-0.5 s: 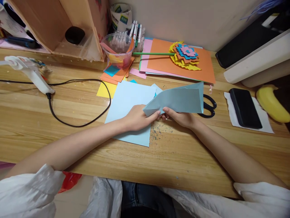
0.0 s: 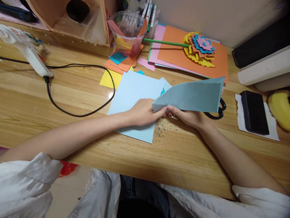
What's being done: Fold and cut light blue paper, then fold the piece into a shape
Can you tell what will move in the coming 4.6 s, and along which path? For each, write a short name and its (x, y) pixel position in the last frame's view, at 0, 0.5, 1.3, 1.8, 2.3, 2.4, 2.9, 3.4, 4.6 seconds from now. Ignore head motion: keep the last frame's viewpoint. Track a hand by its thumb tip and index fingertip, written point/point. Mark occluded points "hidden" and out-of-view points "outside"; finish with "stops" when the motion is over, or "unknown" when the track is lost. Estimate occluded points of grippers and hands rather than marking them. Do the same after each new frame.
folded light blue paper: (190, 97) (183, 87) stops
left hand: (168, 109)/(164, 115) (166, 103)/(163, 114) (167, 103)/(160, 114) (169, 103)/(162, 115) (168, 102)/(161, 114) (167, 103)/(161, 114) (166, 107)/(164, 113) stops
right hand: (167, 107)/(169, 117) (166, 108)/(166, 115) (169, 103)/(167, 115) (178, 97)/(168, 113) (170, 104)/(168, 114) stops

